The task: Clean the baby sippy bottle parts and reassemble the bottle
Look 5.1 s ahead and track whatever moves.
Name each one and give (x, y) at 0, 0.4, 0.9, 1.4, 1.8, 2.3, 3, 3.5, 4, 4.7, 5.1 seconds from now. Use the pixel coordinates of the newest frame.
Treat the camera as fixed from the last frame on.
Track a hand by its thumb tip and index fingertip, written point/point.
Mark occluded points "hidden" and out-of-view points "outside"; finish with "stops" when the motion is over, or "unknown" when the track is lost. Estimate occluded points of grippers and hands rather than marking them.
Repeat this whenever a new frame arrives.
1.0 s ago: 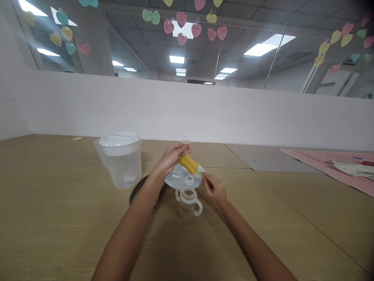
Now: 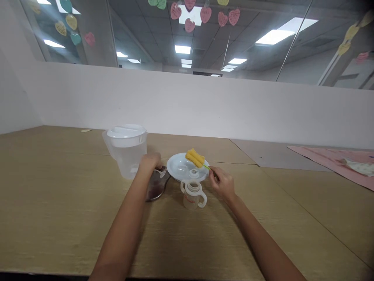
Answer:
yellow sponge brush with green handle: (198, 160) (198, 160) (203, 154) (206, 154) (204, 167) (212, 161) (196, 165) (196, 165) (201, 162) (200, 168) (200, 167)
silicone spout with weighted straw: (158, 172) (149, 175) (149, 175) (149, 175) (149, 175) (149, 175) hidden hidden hidden hidden hidden
clear dome bottle cap: (182, 167) (183, 164) (188, 150) (190, 146) (199, 164) (205, 158) (190, 161) (188, 160) (195, 159) stops
right hand: (211, 173)/(207, 170) (211, 173)/(207, 170) (213, 171)/(209, 167) (215, 171)/(212, 165) (212, 175)/(210, 170) (218, 170)/(217, 173) (205, 175)/(211, 183) (205, 174)/(210, 182) (207, 171)/(211, 181) (207, 176)/(213, 184) (207, 175)/(213, 182)

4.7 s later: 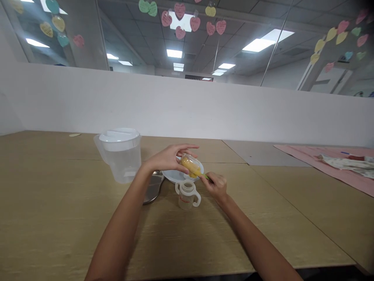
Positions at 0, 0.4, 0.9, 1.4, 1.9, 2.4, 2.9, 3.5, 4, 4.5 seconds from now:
yellow sponge brush with green handle: (193, 169) (193, 168) (194, 167) (195, 164) (196, 163) (193, 167) (200, 160) (201, 156) stops
clear dome bottle cap: (188, 162) (187, 163) (187, 162) (186, 161) (189, 161) (188, 162) (194, 157) (155, 173) stops
left hand: (190, 175)/(199, 148) (187, 175)/(197, 149) (186, 174)/(195, 149) (187, 172)/(195, 150) (192, 172)/(203, 152) (191, 173)/(201, 151) (198, 168)/(203, 152) (161, 175)/(156, 172) unknown
right hand: (200, 176)/(206, 183) (201, 176)/(206, 182) (201, 174)/(206, 180) (201, 171)/(204, 179) (200, 171)/(200, 179) (198, 177)/(202, 182) (204, 169)/(203, 176) (207, 166)/(203, 172) stops

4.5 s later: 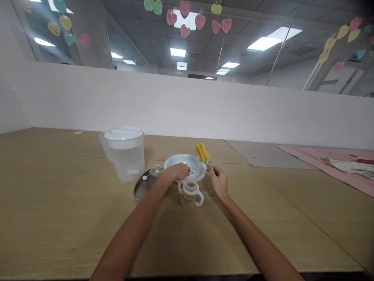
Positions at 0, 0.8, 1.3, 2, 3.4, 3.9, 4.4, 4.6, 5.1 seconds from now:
yellow sponge brush with green handle: (204, 155) (201, 157) (200, 156) (203, 154) (202, 156) (198, 158) (196, 159) (195, 159) (200, 156)
left hand: (188, 174)/(190, 175) (193, 174)/(191, 177) (190, 156)/(189, 150) (192, 156)/(189, 147) (186, 149)/(188, 146) (182, 146)/(187, 142) (180, 144)/(185, 139) (181, 145)/(187, 140) (190, 151)/(194, 147)
right hand: (210, 166)/(206, 172) (208, 168)/(205, 173) (207, 168)/(204, 172) (209, 168)/(205, 172) (208, 168)/(205, 171) (206, 171)/(204, 174) (205, 172)/(203, 174) (205, 172)/(203, 174) (207, 170)/(205, 172)

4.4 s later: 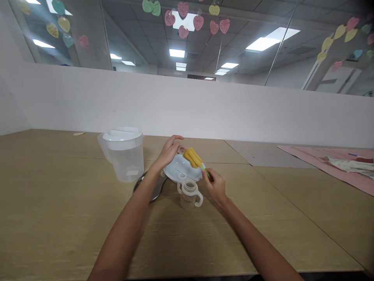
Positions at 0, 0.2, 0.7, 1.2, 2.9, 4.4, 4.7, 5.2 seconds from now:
clear silicone nipple: (181, 150) (181, 151) (187, 156) (185, 152) hidden (154, 186) stops
white screw collar ring: (182, 177) (182, 177) (182, 177) (182, 177) (182, 177) (182, 163) (181, 161) (190, 158)
left hand: (179, 145)/(184, 140) (179, 145)/(185, 141) (189, 151)/(193, 148) (188, 160)/(190, 140) unknown

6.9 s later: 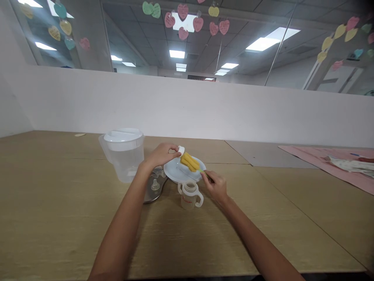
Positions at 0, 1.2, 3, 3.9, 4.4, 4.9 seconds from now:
yellow sponge brush with green handle: (192, 164) (193, 162) hidden (201, 166) (205, 152) (205, 157)
clear sippy bottle with white handles: (189, 195) (189, 195) (184, 147) (185, 158) (174, 154) (208, 204)
white screw collar ring: (181, 151) (154, 178) hidden (154, 187) stops
left hand: (182, 153)/(180, 154) (162, 178)/(152, 175) (193, 151)/(186, 138) (193, 164)/(198, 162) (181, 160)/(179, 149) (216, 206)/(215, 184)

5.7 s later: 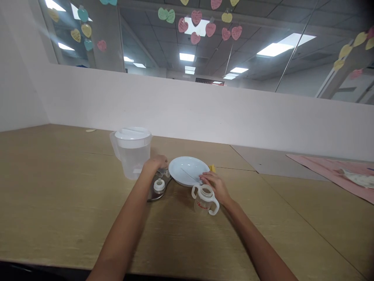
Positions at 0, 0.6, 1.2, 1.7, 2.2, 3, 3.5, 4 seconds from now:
silicone spout with weighted straw: (163, 170) (163, 172) (165, 166) (171, 152) (187, 154) (191, 157) (189, 157) (193, 159)
clear dome bottle cap: (162, 171) (153, 180) (153, 180) (153, 180) hidden hidden hidden hidden
left hand: (168, 169)/(166, 169) (164, 173)/(162, 173) (161, 171)/(161, 173) (169, 154)/(170, 155) (183, 153)/(185, 154) (188, 156)/(190, 156) (186, 157)/(189, 158) (188, 159)/(192, 161)
right hand: (203, 180)/(199, 179) (201, 181)/(200, 184) (201, 182)/(200, 182) (213, 171)/(212, 168) (222, 168)/(223, 167) (223, 168)/(223, 167) (224, 168)/(226, 167) (222, 168)/(222, 167)

